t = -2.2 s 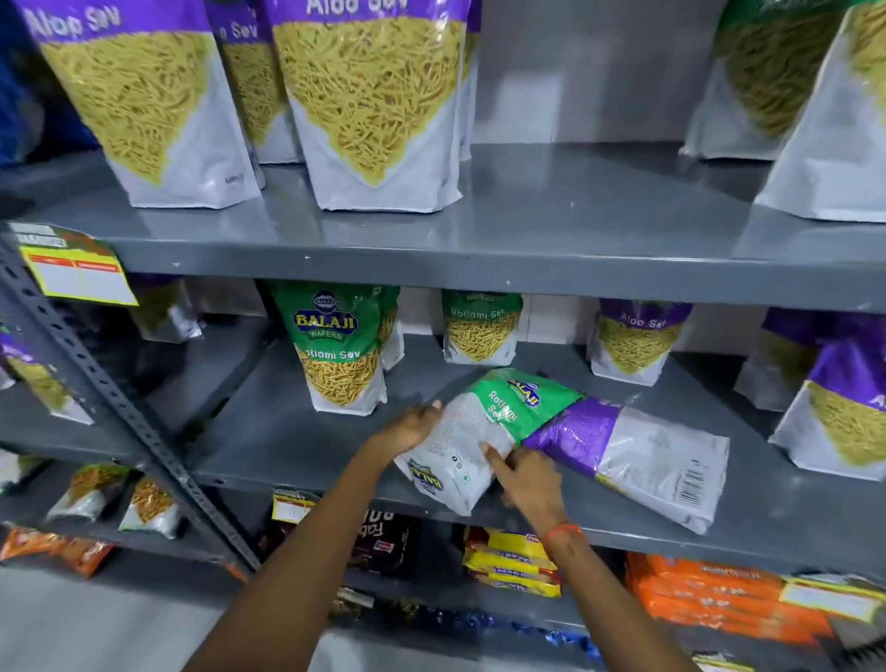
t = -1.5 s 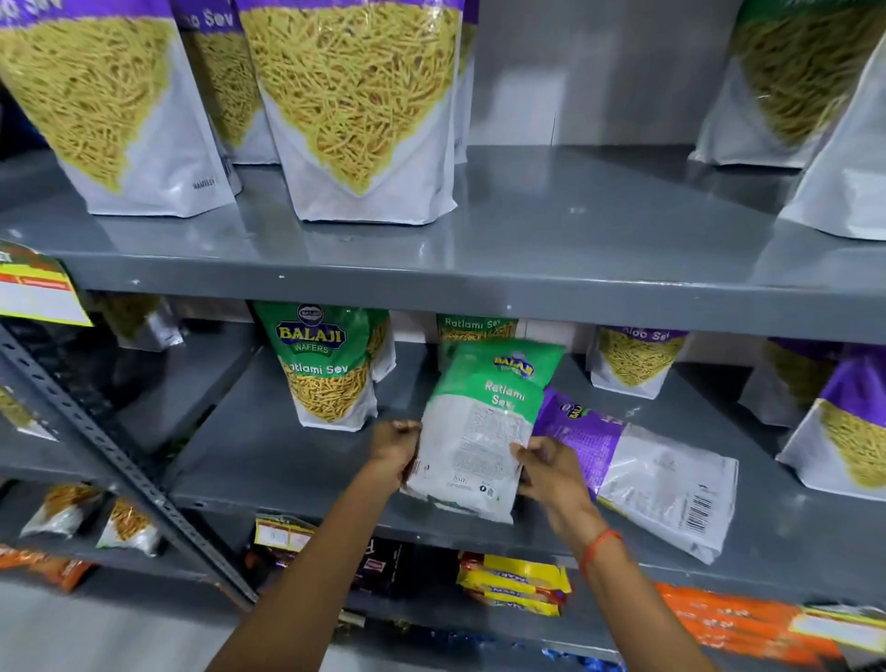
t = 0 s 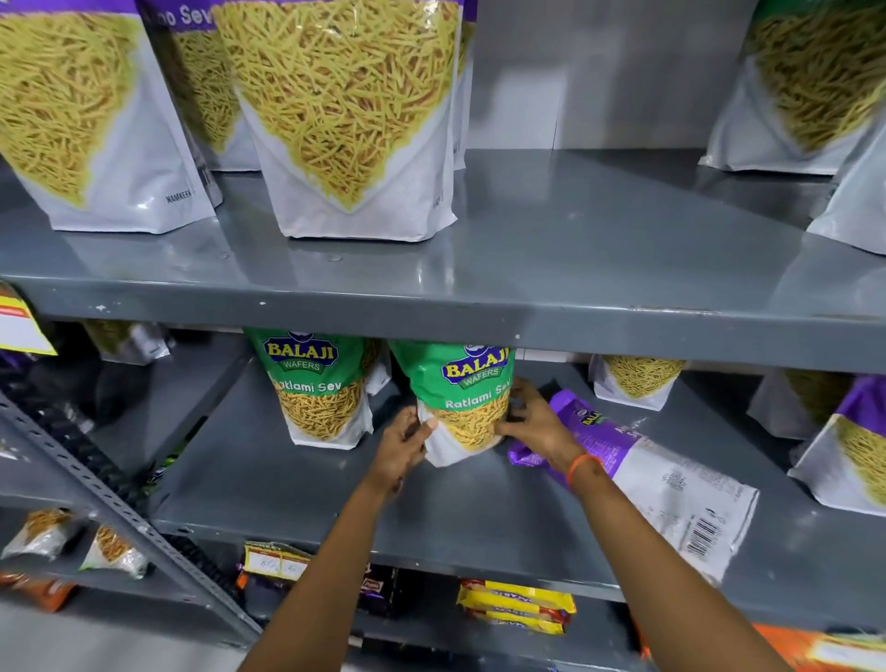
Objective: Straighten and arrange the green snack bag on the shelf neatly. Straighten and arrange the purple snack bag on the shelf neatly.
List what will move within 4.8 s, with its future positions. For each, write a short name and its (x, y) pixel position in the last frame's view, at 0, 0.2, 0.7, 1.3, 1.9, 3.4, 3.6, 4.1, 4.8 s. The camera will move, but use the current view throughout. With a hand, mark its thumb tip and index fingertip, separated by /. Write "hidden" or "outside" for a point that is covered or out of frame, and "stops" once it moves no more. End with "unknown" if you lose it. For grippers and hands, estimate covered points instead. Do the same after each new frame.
purple Aloo Sev bag: (648, 478) (648, 478) (629, 484) (691, 430) (695, 423) (706, 403) stops
purple Aloo Sev bag: (856, 446) (856, 446) (856, 446) (856, 446) (856, 446) (880, 419) outside outside outside
left hand: (438, 425)/(441, 418) (431, 413)/(435, 402) (588, 480)/(592, 500) (624, 417)/(641, 420) (747, 470)/(652, 430) (868, 506)/(816, 458) outside/(838, 497) outside outside
right hand: (494, 435)/(501, 389) (483, 435)/(505, 405) (646, 431)/(654, 439) (722, 429)/(719, 419) (727, 472)/(703, 464) outside outside outside outside

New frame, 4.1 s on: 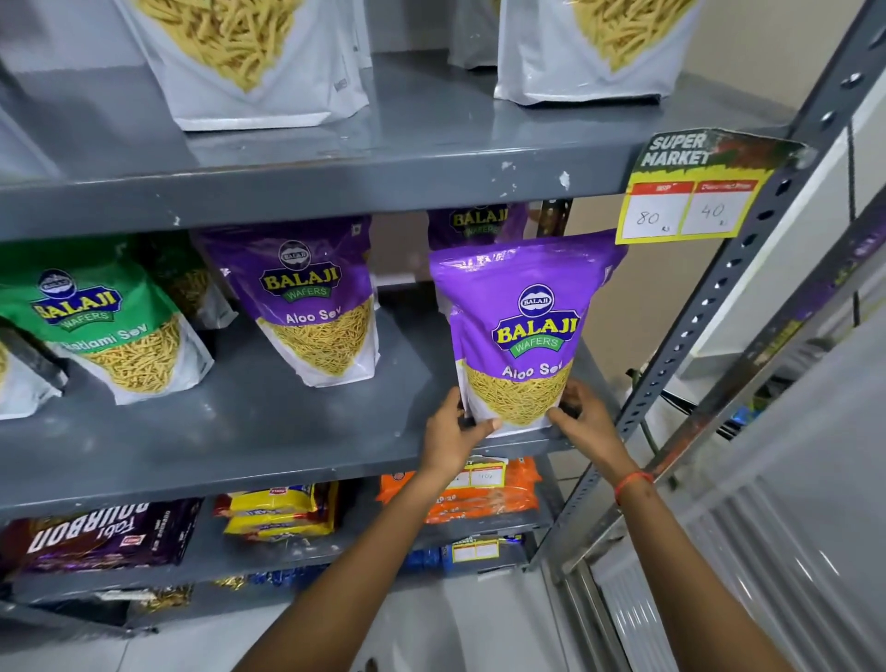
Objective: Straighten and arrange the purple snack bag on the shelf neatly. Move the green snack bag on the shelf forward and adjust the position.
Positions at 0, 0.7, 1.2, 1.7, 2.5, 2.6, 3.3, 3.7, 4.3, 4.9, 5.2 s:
green Ratlami Sev bag: (94, 324) (94, 324) (94, 324) (94, 324) (94, 324) (94, 324) (123, 347) (93, 392) (92, 397) (49, 403) (49, 403)
purple Aloo Sev bag: (305, 298) (305, 298) (305, 298) (340, 349) (336, 366) stops
green Ratlami Sev bag: (17, 371) (17, 371) (17, 371) (17, 371) (17, 371) (17, 371) (17, 371) (17, 371) (17, 371) (17, 371) outside
left hand: (502, 421)/(480, 392) (482, 393)/(430, 342) (310, 353)/(244, 327) (320, 430)/(308, 402) (194, 407)/(146, 362) (150, 396)/(96, 361) (92, 406)/(102, 393) (33, 433)/(45, 416) (60, 471)/(52, 443) outside outside
right hand: (544, 411)/(550, 387) (538, 399)/(570, 357) (343, 350)/(371, 314) (365, 410)/(373, 391) (235, 407)/(238, 358) (200, 400)/(195, 349) (168, 397)/(182, 369) (152, 410)/(160, 403) (121, 421)/(130, 416) outside outside

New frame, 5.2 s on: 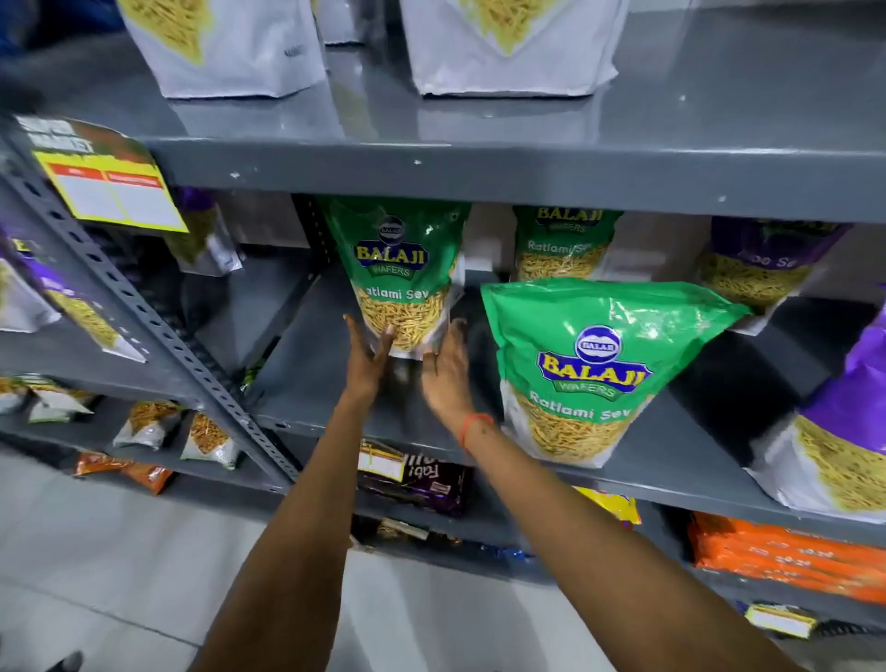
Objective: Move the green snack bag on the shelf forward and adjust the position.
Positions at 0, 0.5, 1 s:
green Ratlami Sev bag: (395, 274) (371, 314) (354, 334)
left hand: (395, 332)/(352, 315) (370, 381)/(356, 358) (361, 408)/(341, 379)
right hand: (424, 346)/(450, 320) (401, 384)/(421, 363) (386, 411)/(417, 379)

